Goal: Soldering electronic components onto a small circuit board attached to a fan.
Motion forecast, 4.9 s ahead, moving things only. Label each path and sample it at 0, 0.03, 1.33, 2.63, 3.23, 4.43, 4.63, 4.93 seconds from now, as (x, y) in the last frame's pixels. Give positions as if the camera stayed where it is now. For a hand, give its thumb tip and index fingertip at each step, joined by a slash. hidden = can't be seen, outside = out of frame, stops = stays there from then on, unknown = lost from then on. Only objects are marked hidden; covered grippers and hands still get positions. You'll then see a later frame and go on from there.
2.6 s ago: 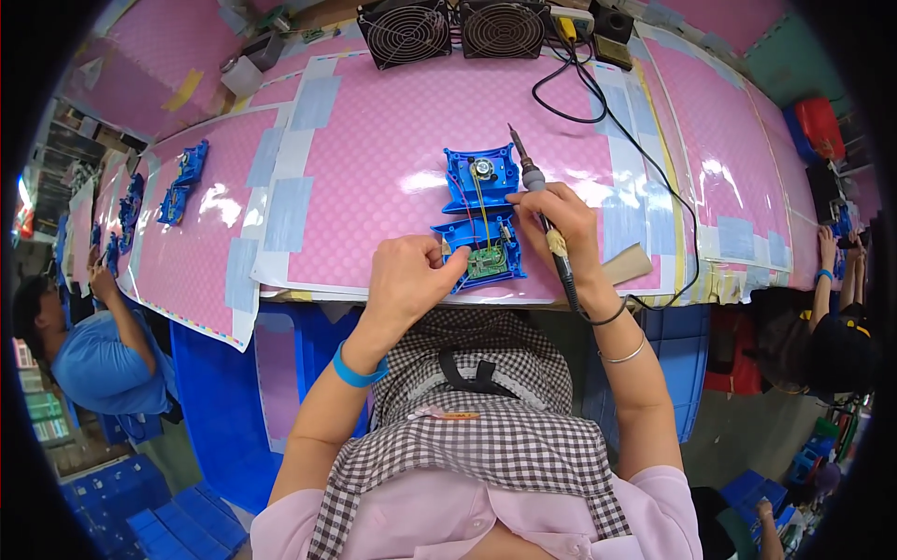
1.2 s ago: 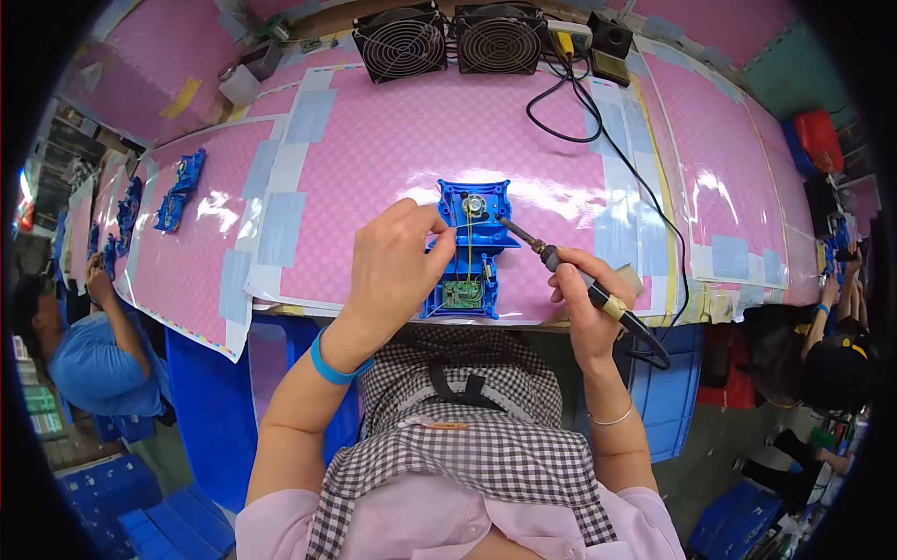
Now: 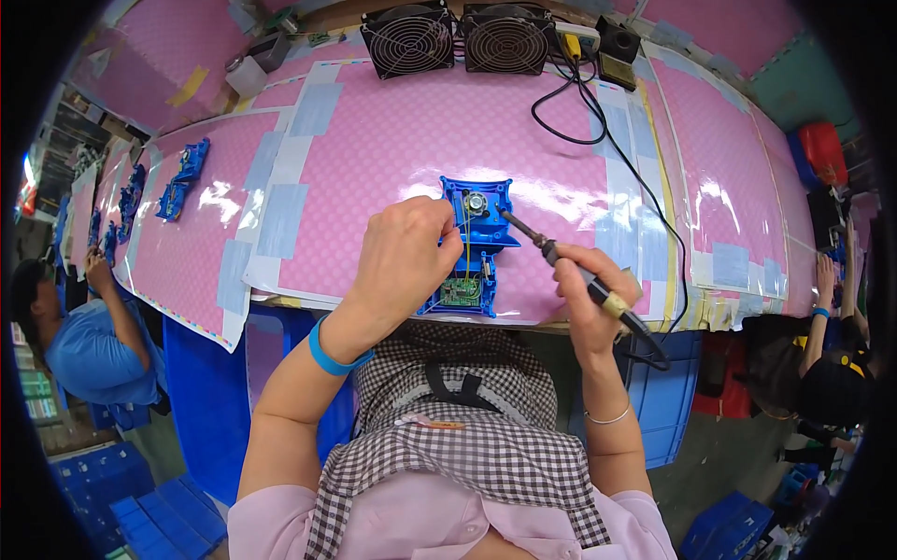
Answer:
soldering iron: (575, 269) (577, 268) (584, 265) (575, 265) (579, 269) (590, 269) (592, 268) (601, 269)
thin solder wire: (461, 224) (461, 225) (460, 214) (491, 214) (493, 215) (493, 216) (493, 216) (454, 198)
left hand: (451, 231)/(438, 235) (452, 232)/(441, 236) (456, 224)/(444, 218) (486, 229)/(479, 223) (484, 229)/(477, 223) (485, 231)/(477, 228) (486, 231)/(476, 229) (463, 208)/(456, 197)
right hand: (552, 264)/(548, 248) (560, 260)/(556, 245) (572, 255)/(569, 240) (557, 258)/(557, 245) (561, 260)/(561, 246) (577, 260)/(577, 244) (580, 261)/(580, 245) (591, 264)/(590, 248)

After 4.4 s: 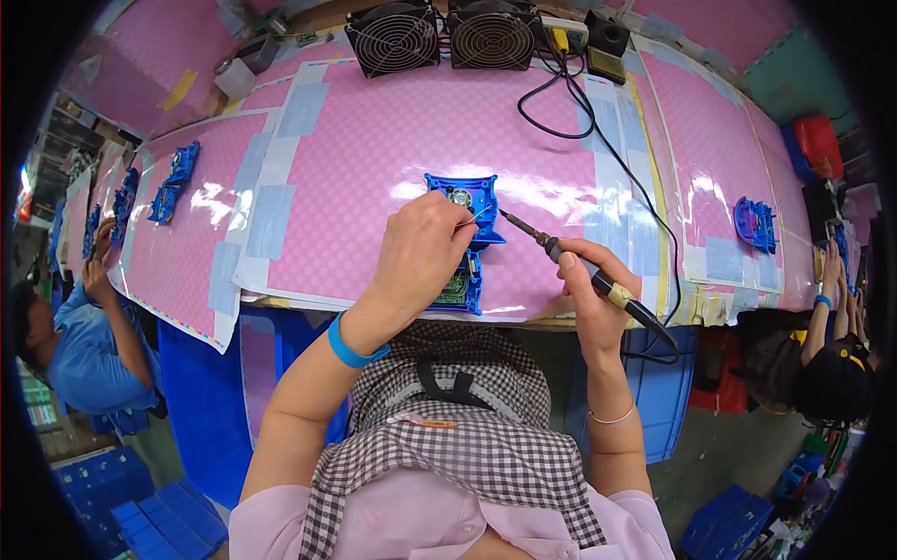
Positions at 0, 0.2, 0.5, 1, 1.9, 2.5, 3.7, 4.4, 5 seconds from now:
soldering iron: (577, 265) (580, 264) (589, 265) (556, 267) (543, 264) (607, 263) (770, 240) (710, 194) (675, 94)
blue housing half with speaker: (464, 203) (464, 203) (464, 203) (464, 203) (464, 203) (464, 203) (215, 151) stops
blue housing half with circuit board: (454, 284) (454, 284) (454, 284) (454, 284) (454, 284) (454, 284) (175, 193) (193, 194) (193, 194)
blue housing half with speaker: (754, 224) (754, 224) (754, 224) (754, 224) (754, 224) (754, 224) (751, 217) (667, 187) (483, 201)
thin solder wire: (478, 213) (478, 213) (438, 196) (443, 205) (449, 211) hidden hidden hidden hidden
left hand: (470, 228)/(462, 225) (471, 227)/(462, 226) (447, 205)/(440, 195) (445, 218)/(438, 210) (448, 220)/(443, 212) unknown
right hand: (564, 256)/(564, 240) (566, 256)/(567, 241) (578, 260)/(577, 243) (545, 261)/(542, 245) (525, 252)/(523, 236) (598, 256)/(597, 238) (756, 212)/(778, 226) (686, 174)/(703, 169) (659, 78)/(672, 79)

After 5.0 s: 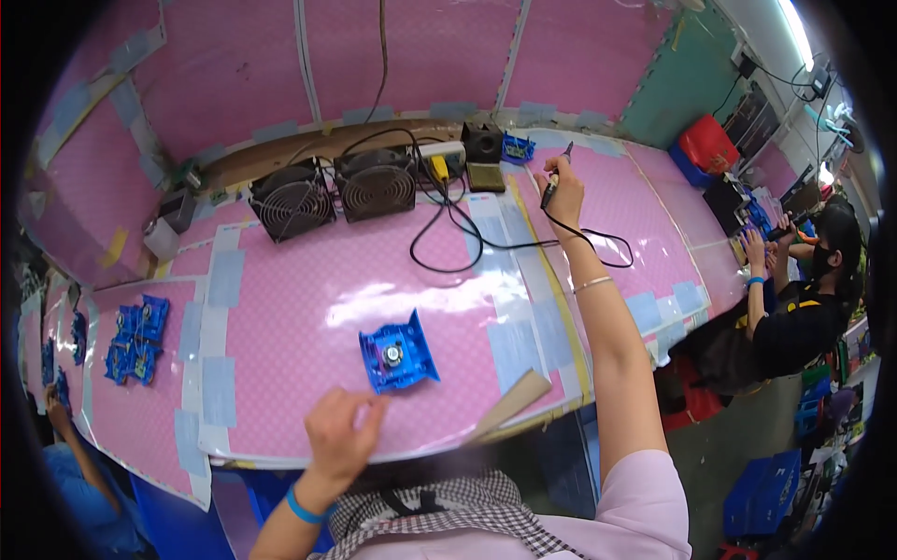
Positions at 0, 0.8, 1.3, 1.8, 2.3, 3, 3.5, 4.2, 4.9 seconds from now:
soldering iron: (554, 182) (588, 275) (442, 387) (435, 364) (490, 381) (454, 404) (458, 406) (449, 402) (464, 398)
blue housing half with speaker: (397, 356) (348, 335) (344, 346) (375, 350) (374, 361) stops
blue housing half with circuit board: (517, 148) (506, 251) (356, 421) (353, 417) (370, 438) stops
thin solder wire: hidden hidden hidden hidden (302, 475) (353, 375) (357, 375) (360, 376) (385, 376)
left hand: (379, 401)/(371, 404) (332, 371)/(327, 367) (323, 443)/(312, 453) (332, 411)/(322, 407) (282, 400)/(286, 400) (339, 391)/(342, 379) (346, 390)/(349, 379) (347, 389)/(350, 379) (373, 384)/(375, 376)
right hand: (535, 172)/(548, 168) (547, 265)/(564, 271) (404, 401)/(419, 401) (426, 374)/(423, 375) (463, 390)/(468, 371) (438, 403)/(433, 385) (442, 404)/(437, 386) (432, 398)/(427, 382) (451, 398)/(446, 384)

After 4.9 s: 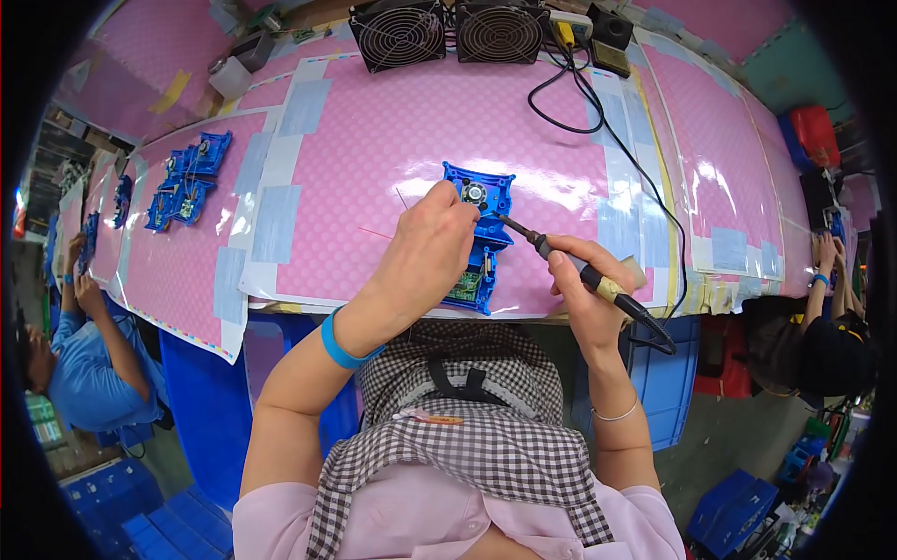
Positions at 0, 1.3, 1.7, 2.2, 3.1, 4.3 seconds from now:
soldering iron: (568, 262) (577, 263) (569, 264) (574, 265) (586, 265) (592, 266)
thin solder wire: (485, 217) (438, 211) (475, 214) (478, 214) (481, 217) (458, 207)
left hand: (469, 224)/(472, 216) (443, 207)/(434, 195) (475, 221)/(468, 215) (479, 221)/(472, 215) (479, 222)/(473, 217) (464, 206)/(459, 194)
right hand: (553, 258)/(552, 241) (560, 258)/(560, 240) (552, 259)/(552, 241) (559, 258)/(557, 238) (573, 260)/(571, 239) (580, 261)/(580, 241)

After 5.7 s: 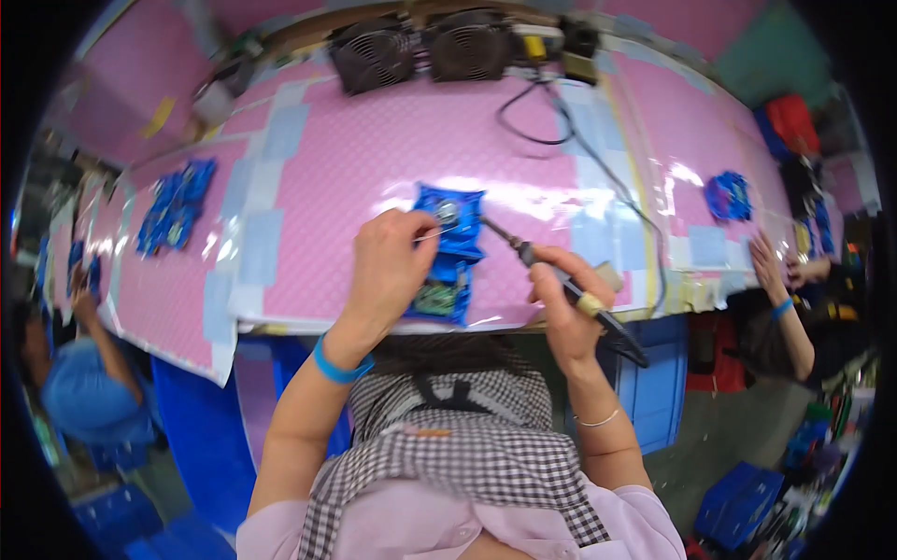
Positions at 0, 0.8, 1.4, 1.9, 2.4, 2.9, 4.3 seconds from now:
soldering iron: (556, 277) (716, 198) (716, 204) (642, 190) (711, 183) (561, 262) (520, 210)
blue housing half with speaker: (450, 218) (432, 221) (215, 202) (228, 197) hidden hidden hidden
blue housing half with circuit board: (440, 293) (425, 297) (188, 239) (208, 262) hidden hidden hidden
blue housing half with speaker: (722, 197) (714, 180) (696, 189) (542, 214) (530, 209) (422, 184) (428, 192)
blue housing half with circuit board: (739, 193) (739, 193) (739, 193) (739, 193) (726, 184) (566, 231) (483, 266)
left hand: (423, 236)/(421, 227) (431, 264)/(412, 252) (245, 234)/(240, 252) (534, 252)/(521, 232) (533, 236)/(518, 228) (373, 201)/(367, 205) (271, 258)/(273, 252)
right hand: (529, 268)/(529, 249) (697, 179)/(709, 179) (687, 178)/(706, 171) (621, 167)/(637, 182) (707, 175)/(708, 174) (549, 268)/(545, 256) (498, 204)/(495, 191)

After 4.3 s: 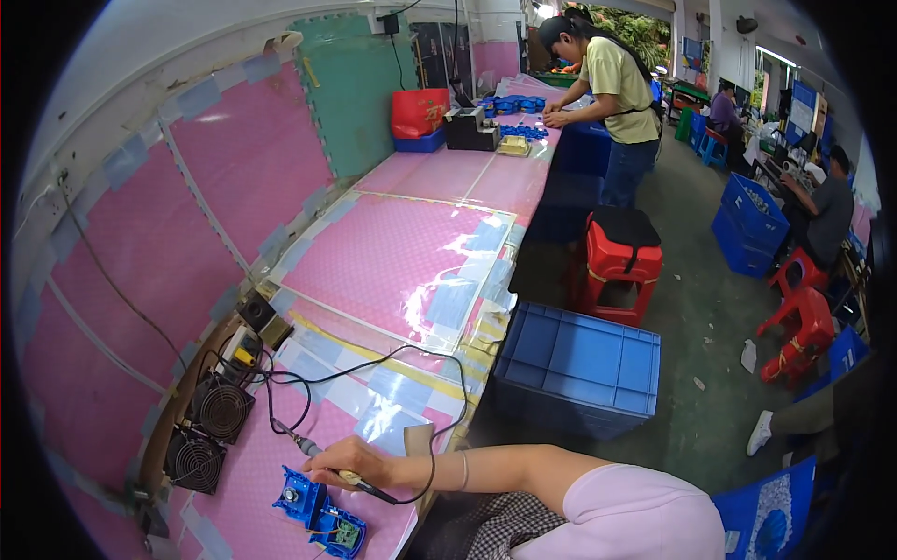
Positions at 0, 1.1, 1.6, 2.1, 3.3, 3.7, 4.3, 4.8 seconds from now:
right hand: (314, 479)/(308, 471) (308, 484)/(312, 478) (313, 481)/(317, 477) (314, 486)/(321, 481) (313, 491)/(313, 481) (319, 493)/(318, 483) (318, 497)/(318, 485) (319, 497)/(329, 489)

